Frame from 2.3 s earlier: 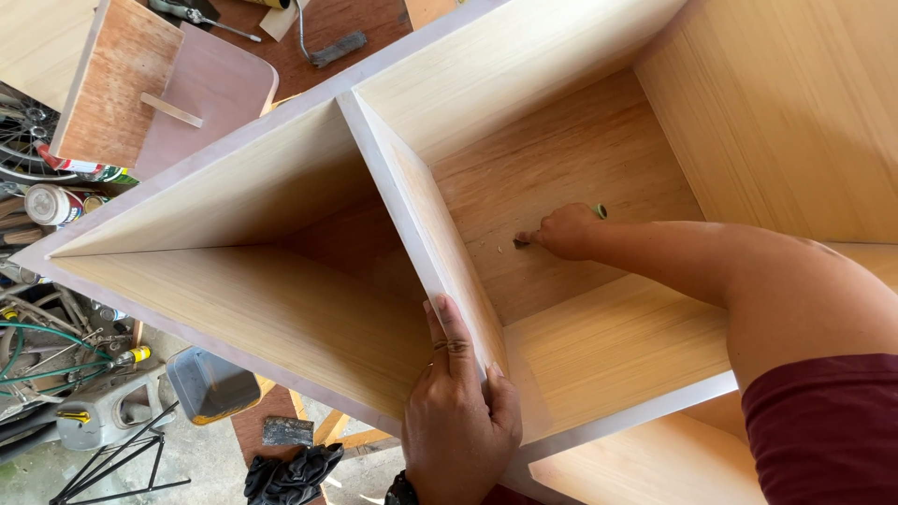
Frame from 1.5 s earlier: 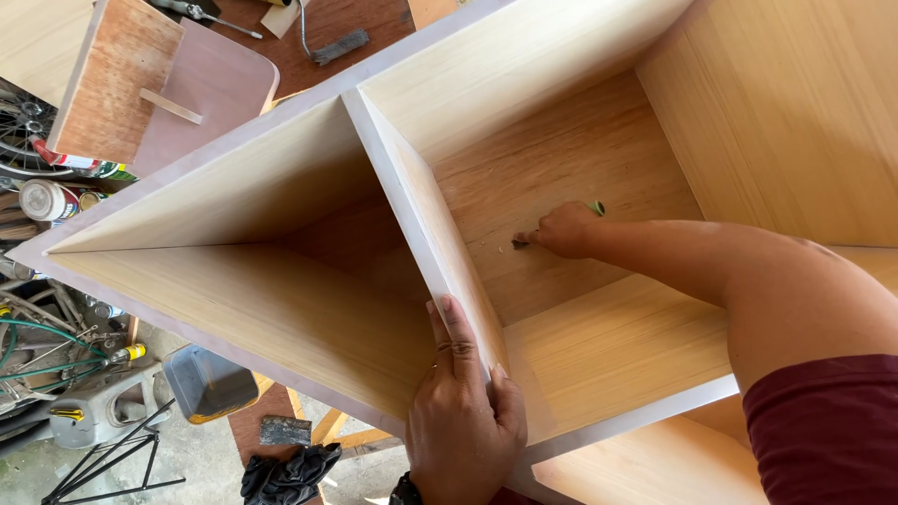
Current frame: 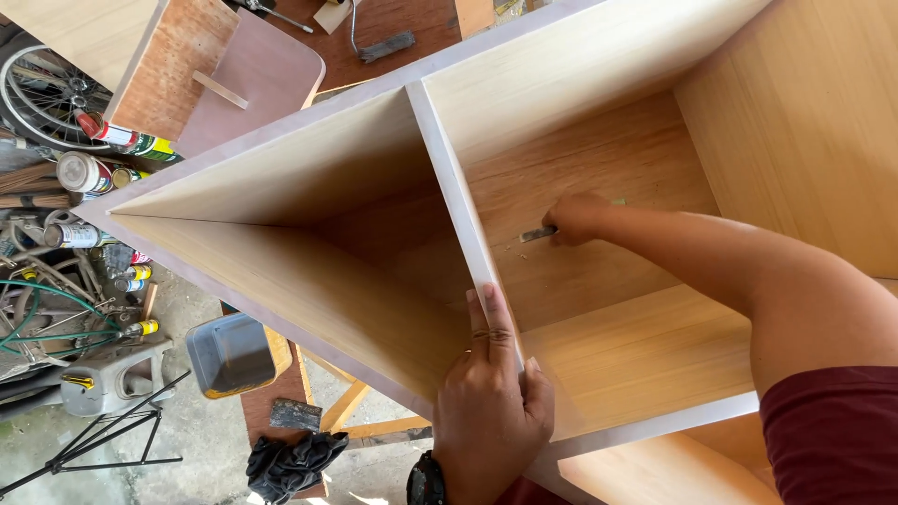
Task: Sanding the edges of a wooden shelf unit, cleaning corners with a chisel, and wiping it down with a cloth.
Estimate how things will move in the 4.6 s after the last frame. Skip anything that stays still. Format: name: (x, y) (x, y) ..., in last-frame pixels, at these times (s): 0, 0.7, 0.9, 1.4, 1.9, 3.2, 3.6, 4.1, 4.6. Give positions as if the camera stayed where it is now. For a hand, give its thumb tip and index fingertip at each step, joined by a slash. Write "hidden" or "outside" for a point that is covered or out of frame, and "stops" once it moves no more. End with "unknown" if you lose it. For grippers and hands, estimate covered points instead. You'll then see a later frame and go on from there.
chisel with green handle: (568, 222) (584, 242) (576, 279) (533, 359) (437, 348) (445, 340) (445, 343) (446, 324) (446, 327)
left hand: (528, 368)/(486, 288) (549, 363)/(489, 284) (556, 369)/(516, 299) (545, 384)/(547, 338) (441, 347)/(457, 333) (451, 345)/(466, 333) (452, 345)/(466, 334) (457, 333)/(467, 328) (455, 336)/(467, 329)
right hand: (554, 243)/(558, 236) (559, 238)/(590, 231) (550, 262)/(600, 268) (534, 378)/(533, 374) (537, 237)/(520, 217) (531, 261)/(531, 267) (524, 253)/(521, 257) (538, 129)/(530, 130) (520, 95)/(542, 112)

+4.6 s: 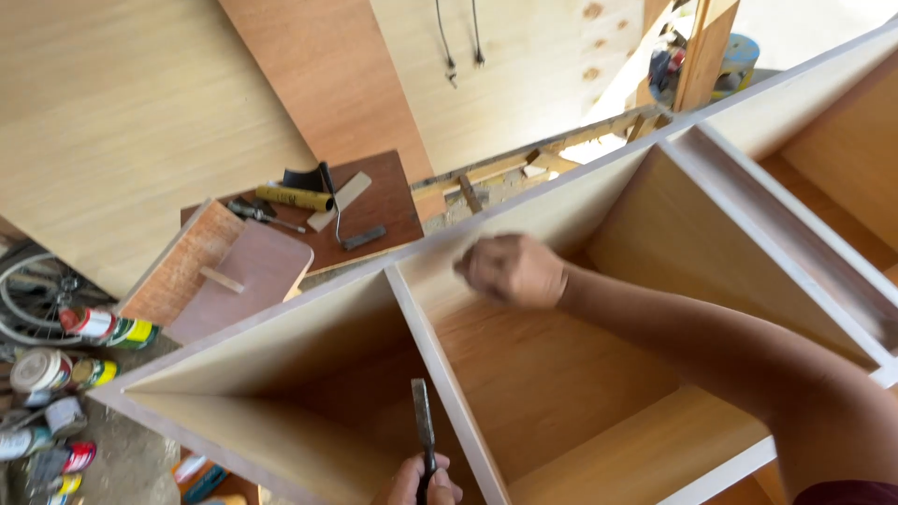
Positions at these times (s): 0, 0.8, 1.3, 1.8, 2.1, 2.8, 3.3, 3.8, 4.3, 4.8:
chisel with green handle: (429, 466) (429, 474) (432, 470) (427, 463) (423, 464) (424, 467) (422, 457) outside outside outside
left hand: (438, 473)/(449, 466) (436, 468)/(444, 460) (438, 473)/(445, 461) (433, 472)/(441, 458) (431, 473)/(440, 461) (425, 467)/(439, 454) (424, 458)/(441, 448) outside outside outside
right hand: (465, 267)/(482, 276) (499, 393)/(475, 396) (522, 415)/(494, 394) (524, 427)/(493, 392) (499, 351)/(506, 349) (582, 182)/(522, 143) (540, 344)/(509, 307) outside outside outside

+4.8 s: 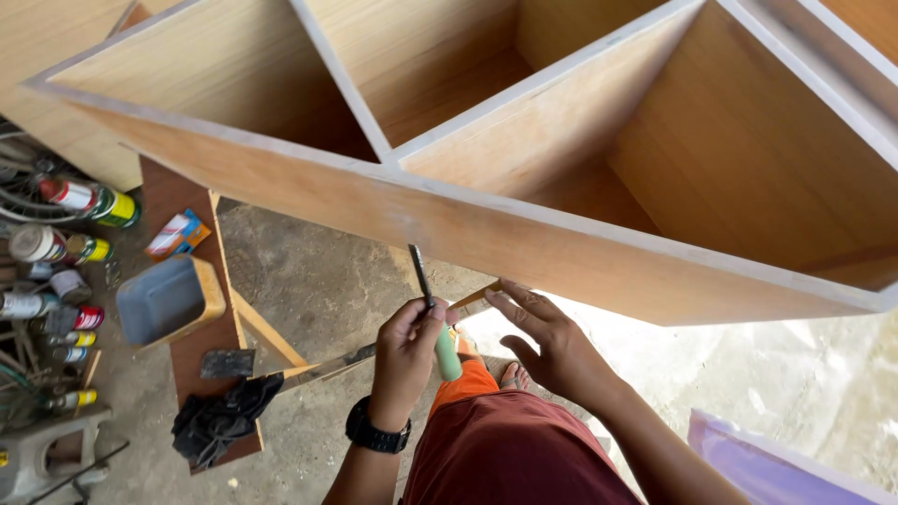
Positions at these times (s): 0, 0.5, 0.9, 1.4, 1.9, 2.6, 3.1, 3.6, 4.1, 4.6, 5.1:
chisel with green handle: (434, 311) (397, 335) (323, 351) (203, 342) (200, 340) (209, 340) stops
black cloth: (222, 418) (222, 418) (222, 418) (235, 403) (193, 430) outside outside (294, 484) outside outside outside
left hand: (439, 309)/(450, 315) (414, 340)/(409, 333) (287, 394)/(277, 384) (221, 424)/(211, 422) (163, 468)/(160, 467) outside outside outside outside outside outside/(55, 482)
right hand: (506, 340)/(490, 294) (424, 374)/(414, 345) (344, 369)/(344, 356) (226, 345)/(228, 334) (228, 345)/(217, 327) outside/(127, 492) outside (258, 480)/(264, 471) outside outside outside

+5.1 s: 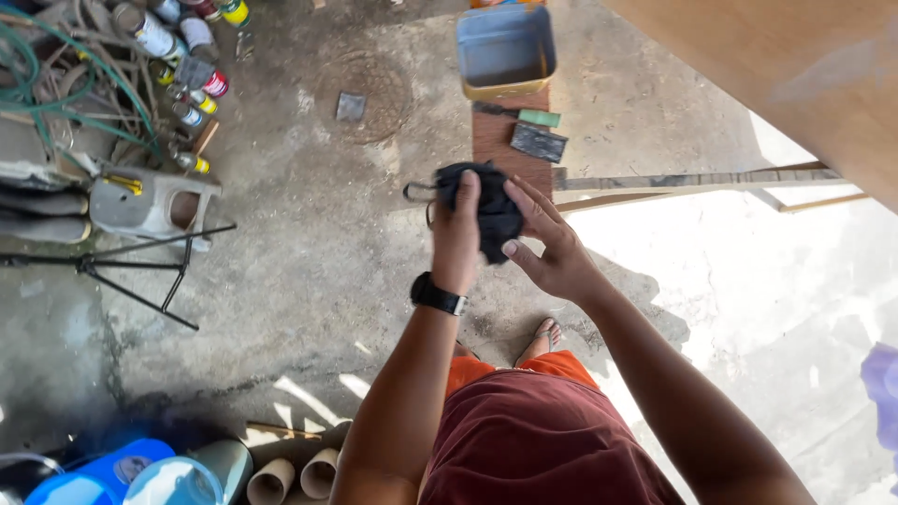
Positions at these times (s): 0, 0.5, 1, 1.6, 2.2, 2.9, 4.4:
black cloth: (480, 209) (809, 155) outside outside (852, 109) (864, 107) (894, 107)
left hand: (481, 162)/(472, 166) (780, 153)/(777, 160) outside outside outside outside outside
right hand: (502, 242)/(507, 182) (806, 171)/(868, 125) outside outside (832, 108)/(797, 101) (812, 103)/(796, 87) (890, 104)/(856, 88)

